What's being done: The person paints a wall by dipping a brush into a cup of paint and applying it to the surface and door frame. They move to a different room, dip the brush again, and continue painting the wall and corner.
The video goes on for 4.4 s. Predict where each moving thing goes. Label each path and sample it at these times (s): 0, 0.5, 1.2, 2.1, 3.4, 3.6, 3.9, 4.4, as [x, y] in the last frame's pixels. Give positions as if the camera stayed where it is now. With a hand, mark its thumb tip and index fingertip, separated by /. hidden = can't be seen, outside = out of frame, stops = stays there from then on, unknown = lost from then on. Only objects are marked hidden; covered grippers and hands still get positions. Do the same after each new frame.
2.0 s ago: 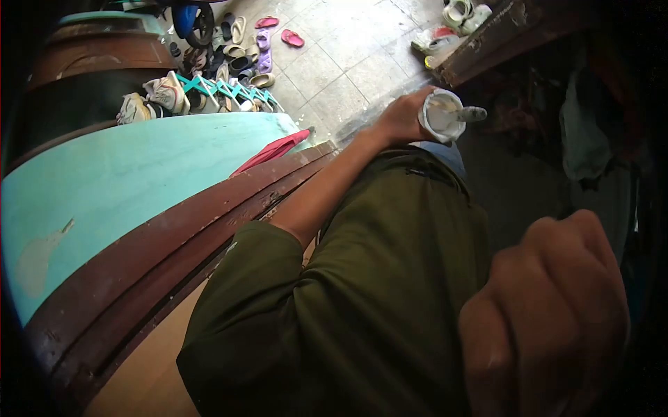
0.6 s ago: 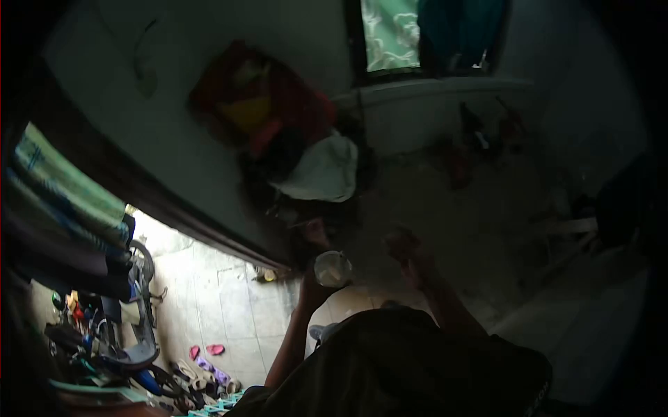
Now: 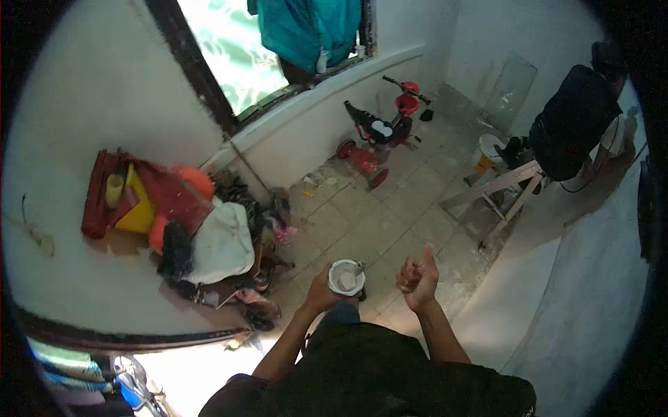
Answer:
white plastic paint cup: [345, 278] [400, 177] [447, 114] [463, 63] [479, 60] [475, 51] [464, 35] [457, 35]
white paintbrush: [355, 272] [408, 175] [459, 105] [471, 56] [491, 56] [488, 44] [481, 32] [465, 1]
left hand: [355, 292]/[341, 264] [408, 186]/[400, 169] [448, 120]/[446, 108] [465, 66]/[463, 59] [480, 62]/[478, 57] [477, 53]/[474, 49] [469, 38]/[462, 33] [461, 37]/[453, 33]
right hand: [431, 246]/[416, 271] [438, 173]/[433, 177] [458, 102]/[459, 109] [470, 54]/[471, 57] [493, 57]/[494, 57] [491, 44]/[491, 45] [485, 31]/[484, 32] [468, 1]/[466, 0]

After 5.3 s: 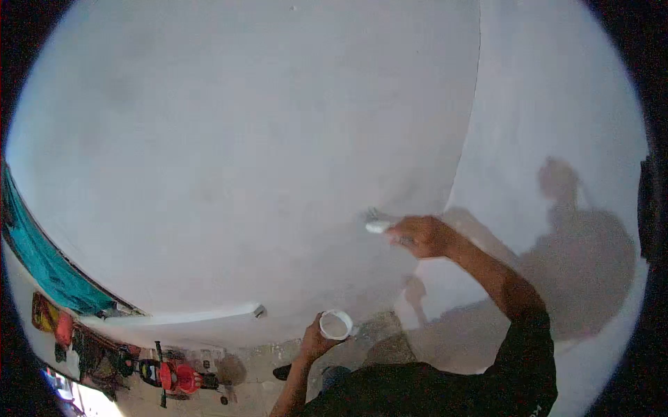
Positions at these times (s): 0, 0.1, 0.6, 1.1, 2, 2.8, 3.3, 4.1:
white plastic paint cup: [335, 325] [335, 321] [340, 325] [338, 322] [350, 326] [353, 330] [343, 335] [350, 330]
white paintbrush: [388, 228] [390, 192] [407, 45] [412, 210] [418, 235] [421, 232] [422, 231] [463, 70]
left hand: [348, 336]/[329, 311] [347, 333]/[329, 309] [351, 335]/[332, 312] [351, 332]/[333, 310] [361, 335]/[344, 312] [362, 347]/[342, 317] [352, 350]/[338, 323] [363, 341]/[345, 318]
right hand: [397, 242]/[389, 230] [402, 201]/[395, 189] [426, 62]/[424, 45] [423, 220]/[416, 208] [425, 245]/[423, 231] [475, 81]/[479, 63] [432, 232]/[428, 224] [471, 96]/[469, 75]

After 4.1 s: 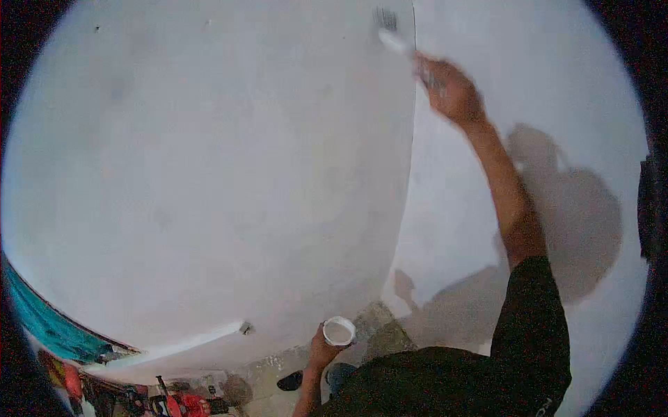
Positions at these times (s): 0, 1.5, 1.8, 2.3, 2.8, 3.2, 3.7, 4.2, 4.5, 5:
white plastic paint cup: [338, 332] [342, 327] [339, 331] [338, 338] [335, 336] [301, 326] [303, 336] [308, 331] [325, 315] [354, 326]
white paintbrush: [407, 50] [408, 180] [418, 64] [421, 87] [407, 241] [327, 322] [306, 335] [331, 330] [371, 302] [454, 60]
left hand: [354, 340]/[331, 321] [353, 337]/[335, 315] [351, 341]/[333, 320] [354, 345]/[332, 327] [345, 344]/[321, 325] [315, 332]/[294, 312] [314, 342]/[299, 319] [322, 339]/[302, 316] [341, 324]/[321, 302] [363, 337]/[351, 315]
right hand: [420, 76]/[415, 55] [408, 182]/[411, 176] [419, 54]/[422, 51] [421, 110]/[419, 94] [417, 241]/[416, 236] [340, 316]/[338, 310] [303, 338]/[304, 330] [344, 323]/[341, 325] [393, 300]/[388, 297] [463, 65]/[466, 68]

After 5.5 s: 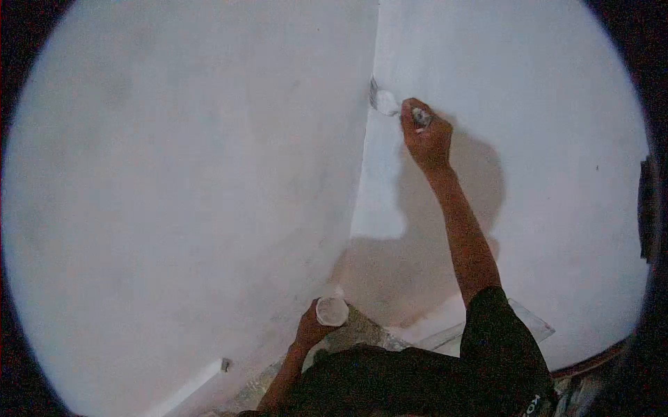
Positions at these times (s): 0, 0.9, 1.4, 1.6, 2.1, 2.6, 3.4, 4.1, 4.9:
white plastic paint cup: [332, 312] [330, 317] [339, 315] [343, 317] [343, 317] [334, 321] [335, 320] [337, 321] [355, 325]
white paintbrush: [398, 107] [418, 25] [432, 58] [415, 82] [391, 174] [419, 6] [385, 188] [430, 44] [390, 251]
left hand: [342, 321]/[323, 299] [338, 326]/[320, 307] [348, 323]/[335, 305] [353, 325]/[339, 308] [351, 327]/[339, 307] [343, 330]/[328, 309] [343, 329]/[329, 308] [345, 327]/[331, 311] [362, 331]/[351, 315]
right hand: [404, 104]/[407, 100] [419, 11]/[426, 23] [439, 48]/[442, 53] [426, 76]/[428, 87] [392, 165]/[398, 170] outside [384, 187]/[389, 182] [447, 19]/[455, 27] [391, 247]/[393, 248]

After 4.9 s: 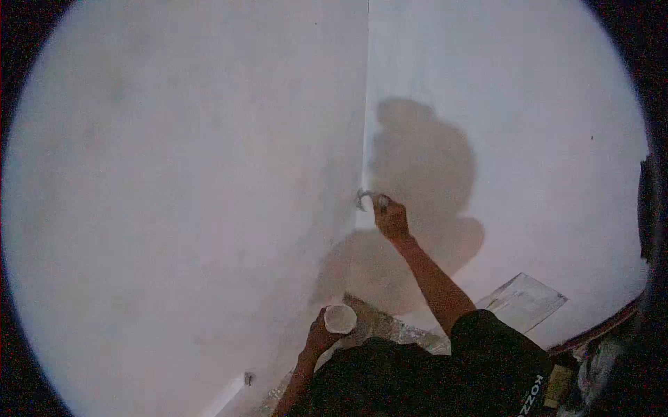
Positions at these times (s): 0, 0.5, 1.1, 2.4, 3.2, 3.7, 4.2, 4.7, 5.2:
white plastic paint cup: [340, 319] [341, 320] [343, 317] [329, 296] [326, 311] [325, 327] [327, 337] [328, 341] [328, 345]
white paintbrush: [374, 202] [381, 200] [391, 197] [352, 297] [435, 78] [399, 11] [405, 16] outside outside
left hand: [351, 328]/[333, 306] [352, 327]/[335, 311] [357, 325]/[339, 306] [345, 303]/[324, 280] [340, 320]/[316, 301] [341, 335]/[317, 317] [343, 345]/[316, 321] [348, 348]/[321, 326] [346, 356]/[319, 329]
right hand: [375, 196]/[378, 199] [416, 6]/[420, 18] [397, 205]/[399, 198] [363, 291]/[360, 287] [471, 82]/[461, 79] [407, 1]/[414, 9] [422, 11]/[420, 8] outside outside

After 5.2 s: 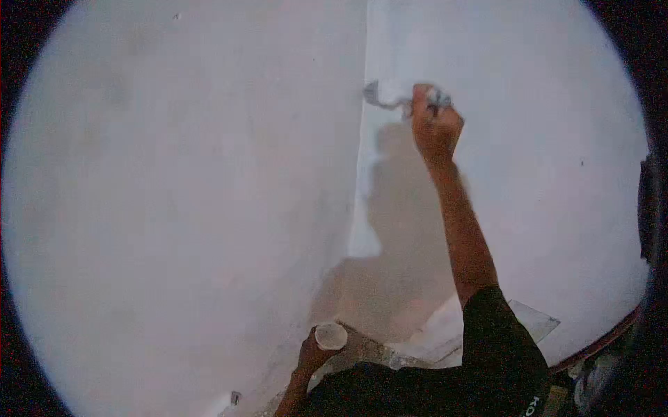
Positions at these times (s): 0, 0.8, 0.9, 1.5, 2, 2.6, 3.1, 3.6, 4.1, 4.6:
white plastic paint cup: [331, 336] [328, 327] [331, 327] [331, 330] [336, 329] [338, 329] [340, 329] [344, 318] stops
white paintbrush: [405, 96] [382, 33] [390, 47] [376, 142] [404, 74] [384, 171] [394, 39] [394, 153] [400, 120] [423, 50]
left hand: [344, 343]/[325, 325] [338, 336]/[322, 320] [340, 335]/[324, 315] [341, 339]/[325, 321] [348, 339]/[331, 319] [350, 337]/[331, 322] [352, 337]/[335, 318] [358, 325]/[335, 308] [358, 333]/[339, 316] [355, 327]/[335, 312]
right hand: [416, 88]/[418, 92] [386, 28]/[388, 29] [395, 42]/[398, 41] [382, 150]/[385, 144] [407, 52]/[419, 67] [389, 174]/[389, 167] [405, 26]/[414, 41] [399, 162]/[402, 155] [402, 114]/[416, 114] [430, 33]/[433, 46]

